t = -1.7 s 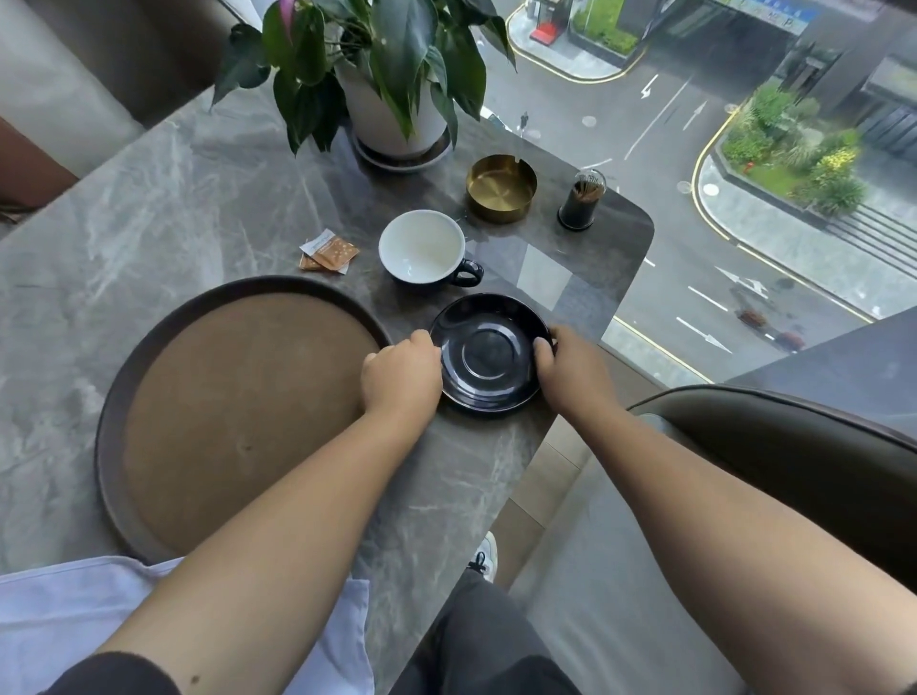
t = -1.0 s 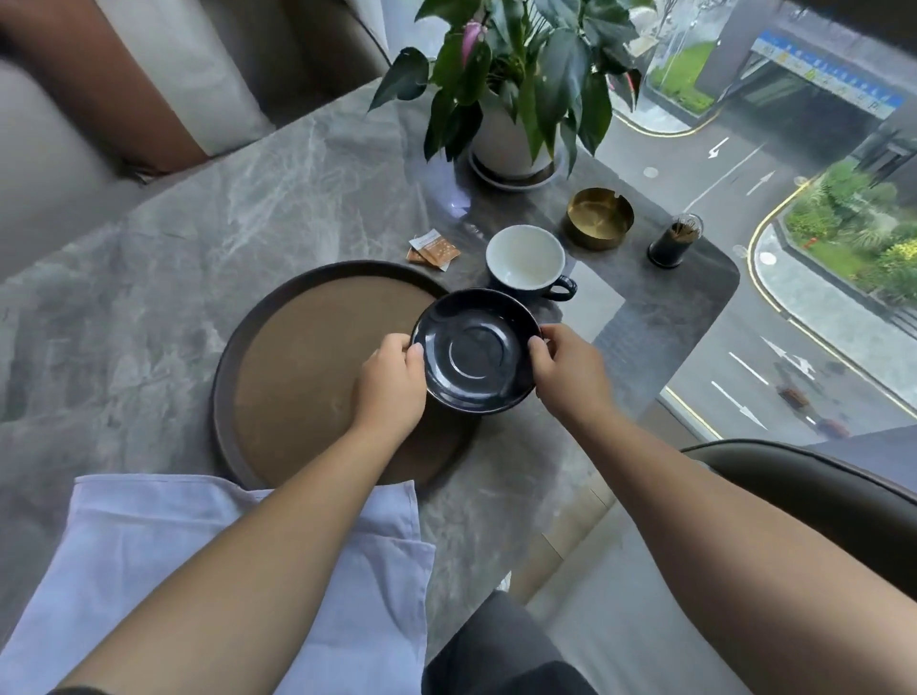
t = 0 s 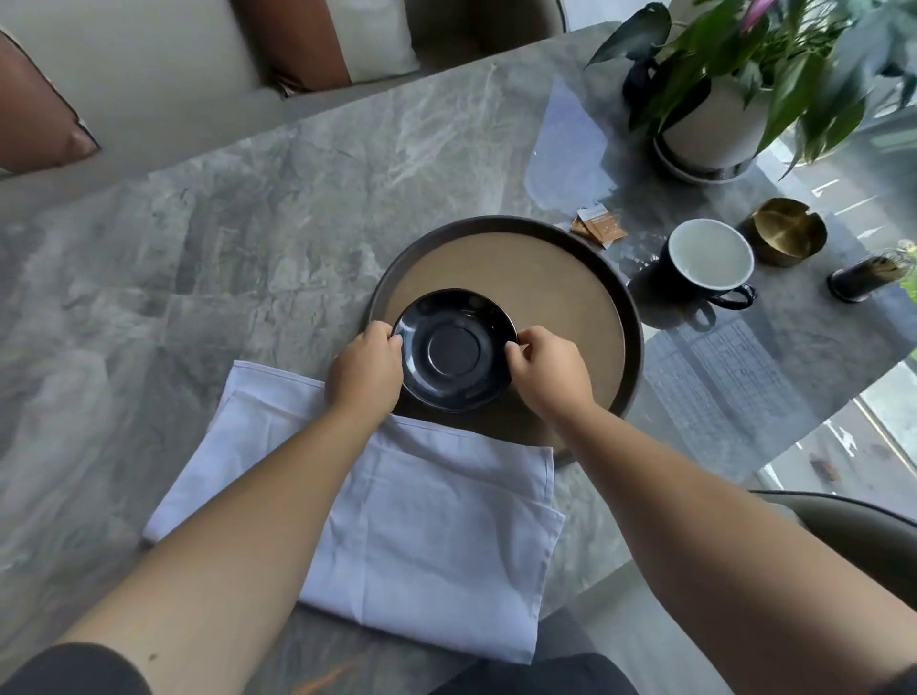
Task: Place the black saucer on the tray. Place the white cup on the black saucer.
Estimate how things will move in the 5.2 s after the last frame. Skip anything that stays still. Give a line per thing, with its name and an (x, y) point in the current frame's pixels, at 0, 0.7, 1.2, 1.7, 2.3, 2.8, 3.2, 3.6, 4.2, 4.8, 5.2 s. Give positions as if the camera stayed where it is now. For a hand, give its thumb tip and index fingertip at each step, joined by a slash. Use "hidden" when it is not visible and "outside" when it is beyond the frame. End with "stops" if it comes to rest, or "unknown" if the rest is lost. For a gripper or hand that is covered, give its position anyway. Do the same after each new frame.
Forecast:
black saucer: (454, 348) (429, 349) (429, 349) (431, 374) stops
black cup with white interior: (706, 261) (706, 261) (706, 261) (706, 261) (706, 261) (706, 261) (707, 260) (704, 254) (635, 239) (485, 292) (436, 324)
left hand: (391, 333)/(388, 341) (373, 339)/(363, 346) (373, 342)/(362, 345) (424, 326)/(403, 301) (590, 317)/(576, 274) (662, 289)/(655, 243) (679, 284)/(676, 220) (684, 282)/(687, 221) (624, 277)/(613, 207) (479, 333)/(442, 263) (431, 365)/(395, 297)
right hand: (513, 340)/(515, 346) (488, 341)/(491, 347) (490, 340)/(493, 347) (507, 326)/(525, 310) (657, 328)/(690, 304) (723, 308)/(754, 292) (706, 303)/(742, 274) (704, 294)/(728, 269) (641, 285)/(660, 244) (506, 334)/(518, 286) (462, 361)/(468, 313)

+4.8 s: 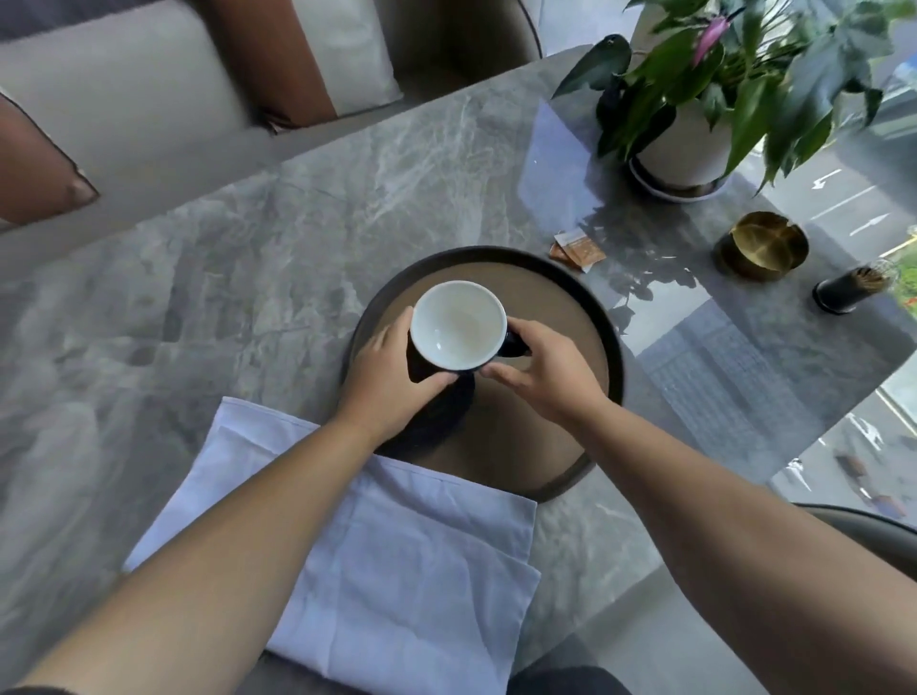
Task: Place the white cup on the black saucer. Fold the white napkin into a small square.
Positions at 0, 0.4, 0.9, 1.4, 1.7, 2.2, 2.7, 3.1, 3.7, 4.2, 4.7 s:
black cup with white interior: (458, 330) (411, 363) (403, 371) (400, 375) (398, 377) (401, 376) (403, 376) stops
white cloth napkin: (344, 542) (344, 542) (344, 542) (344, 542) (344, 542) (344, 542) (344, 542) (344, 542) (344, 542) (344, 542) (385, 505)
left hand: (453, 371)/(415, 303) (408, 405)/(370, 339) (401, 414)/(358, 351) (397, 417)/(352, 357) (397, 420)/(350, 359) (397, 418)/(350, 357) (401, 420)/(352, 356) (393, 412)/(334, 342) (420, 389)/(383, 309) (345, 480)/(323, 393) (253, 486)/(263, 452)
right hand: (481, 370)/(492, 320) (439, 399)/(444, 350) (431, 405)/(438, 358) (428, 408)/(435, 359) (427, 409)/(434, 361) (428, 409)/(437, 361) (430, 408)/(439, 359) (429, 405)/(461, 335) (463, 388)/(503, 311) (460, 524)/(512, 451) (466, 569)/(490, 529)

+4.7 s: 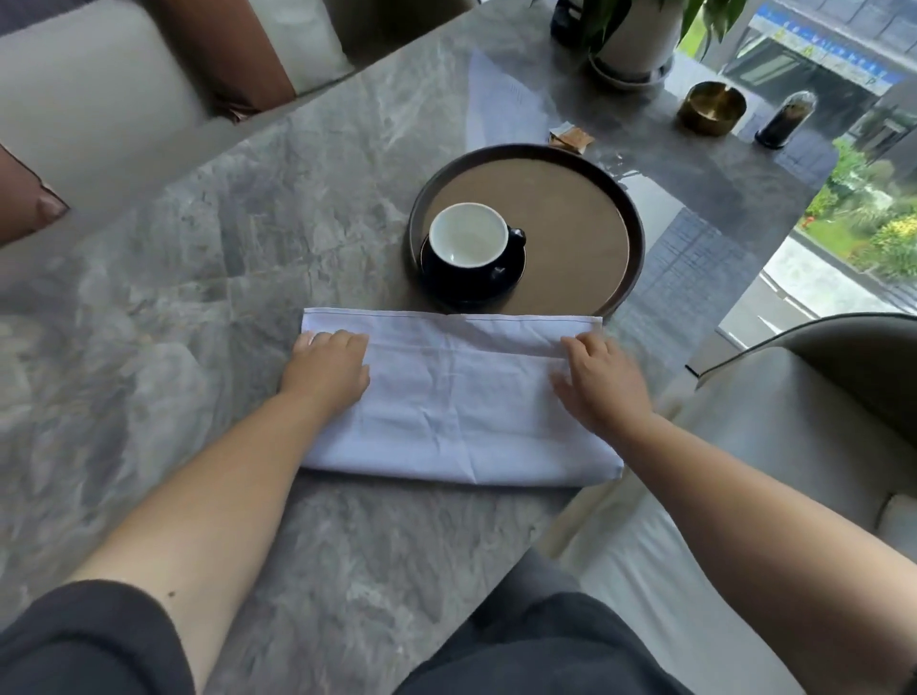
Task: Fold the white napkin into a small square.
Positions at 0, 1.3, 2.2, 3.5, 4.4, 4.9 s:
white cloth napkin: (453, 397) (399, 547) (422, 451) (423, 452) (331, 455) (406, 440)
left hand: (361, 364)/(358, 340) (207, 611)/(204, 625) (324, 359)/(322, 360) (377, 451)/(354, 402) (340, 470)/(323, 424) (330, 463)/(310, 419)
right hand: (560, 378)/(569, 348) (596, 670)/(608, 676) (566, 394)/(576, 399) (583, 469)/(584, 484) (343, 396)/(352, 407) (602, 462)/(600, 484)

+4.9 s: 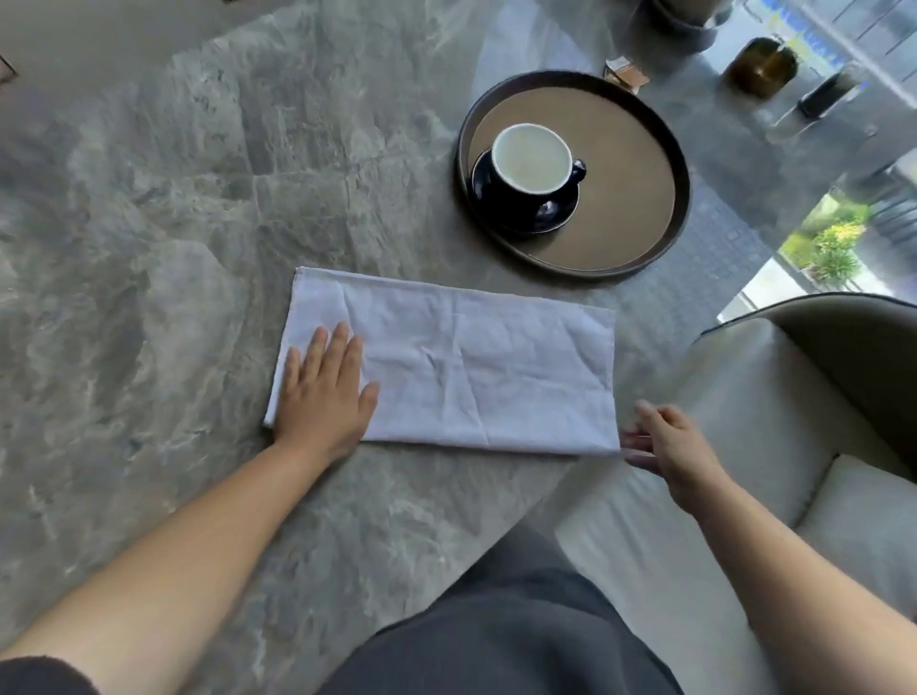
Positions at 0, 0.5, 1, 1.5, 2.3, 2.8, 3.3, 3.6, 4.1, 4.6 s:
white cloth napkin: (450, 365) (461, 371) (445, 364) (391, 362) (372, 363) (367, 363) (370, 357) (372, 359) stops
left hand: (371, 382)/(349, 337) (465, 444)/(457, 384) (428, 415)/(413, 357) (341, 415)/(312, 368) (284, 376)/(277, 374) (293, 389)/(323, 334) (282, 388)/(313, 335) (275, 389)/(293, 345) (276, 391)/(285, 358) (282, 393)/(293, 356)
right hand: (639, 400)/(634, 420) (614, 416)/(633, 439) (545, 349)/(563, 366) (327, 353)/(349, 363) (307, 382)/(318, 394) (344, 322)/(278, 338) (338, 303)/(336, 293) (323, 287)/(308, 271) (307, 279)/(298, 268) (314, 272)/(311, 269)

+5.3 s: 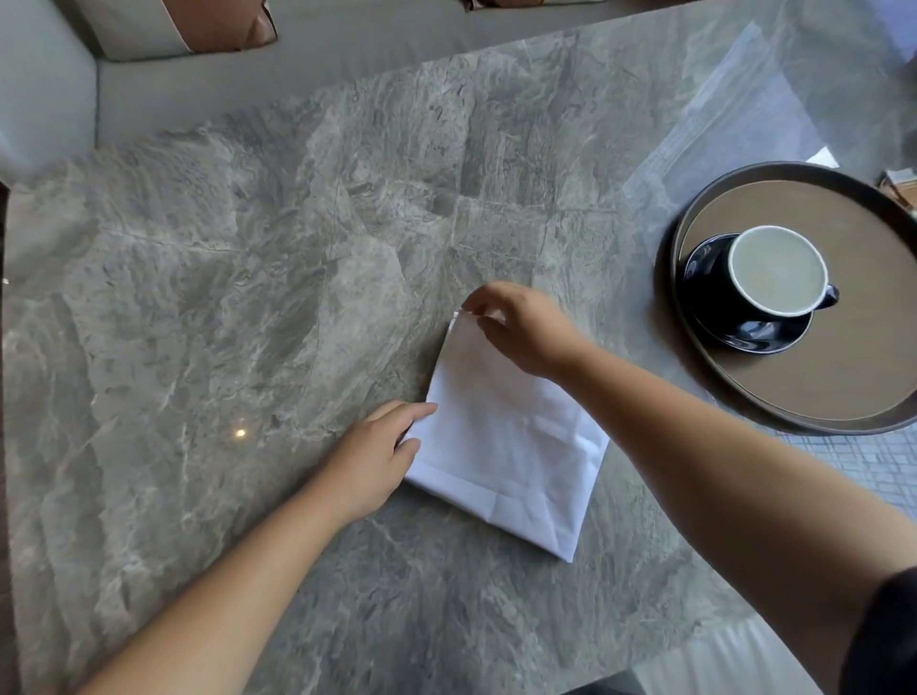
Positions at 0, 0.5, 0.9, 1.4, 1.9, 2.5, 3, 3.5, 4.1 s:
white cloth napkin: (507, 433) (514, 425) (515, 425) (519, 428) (553, 435) (530, 440) (512, 429) (551, 438) (509, 437)
left hand: (415, 435)/(436, 400) (429, 451)/(428, 409) (461, 479)/(441, 417) (513, 428)/(504, 365) (540, 443)/(521, 379) (541, 447)/(520, 381) (526, 494)/(515, 431) (556, 577)/(567, 503) (551, 592)/(551, 513)
right hand: (488, 315)/(470, 305) (499, 400)/(509, 350) (505, 440)/(514, 378) (600, 438)/(609, 429) (631, 432)/(629, 449) (566, 433)/(569, 421) (521, 413)/(517, 415) (630, 431)/(619, 437) (537, 425)/(539, 409)

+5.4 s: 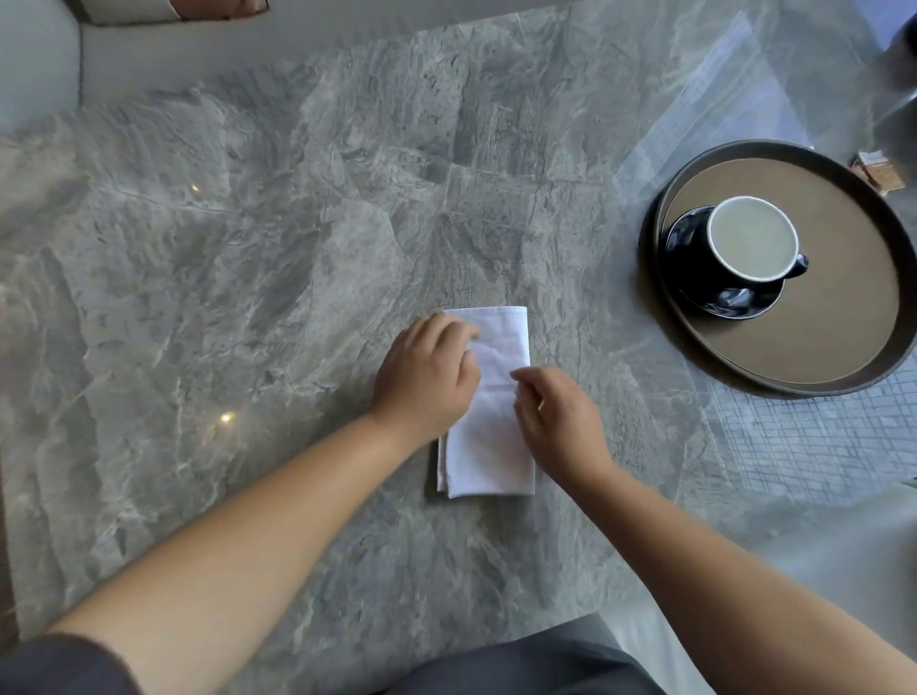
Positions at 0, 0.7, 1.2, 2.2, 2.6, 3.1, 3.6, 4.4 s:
white cloth napkin: (484, 401) (483, 398) (486, 444) (486, 507) (480, 485) (477, 473) (481, 472) (474, 496)
left hand: (461, 353)/(464, 343) (493, 365)/(509, 321) (453, 594)/(459, 502) (433, 500)/(448, 503) (428, 458)/(429, 470) (433, 453)/(423, 434) (482, 492)/(466, 423) (472, 482)/(459, 445)
right hand: (523, 389)/(513, 379) (487, 501)/(490, 444) (520, 586)/(510, 507) (516, 484)/(539, 496) (506, 441)/(520, 451) (507, 423)/(528, 413) (492, 493)/(499, 436) (508, 469)/(513, 461)

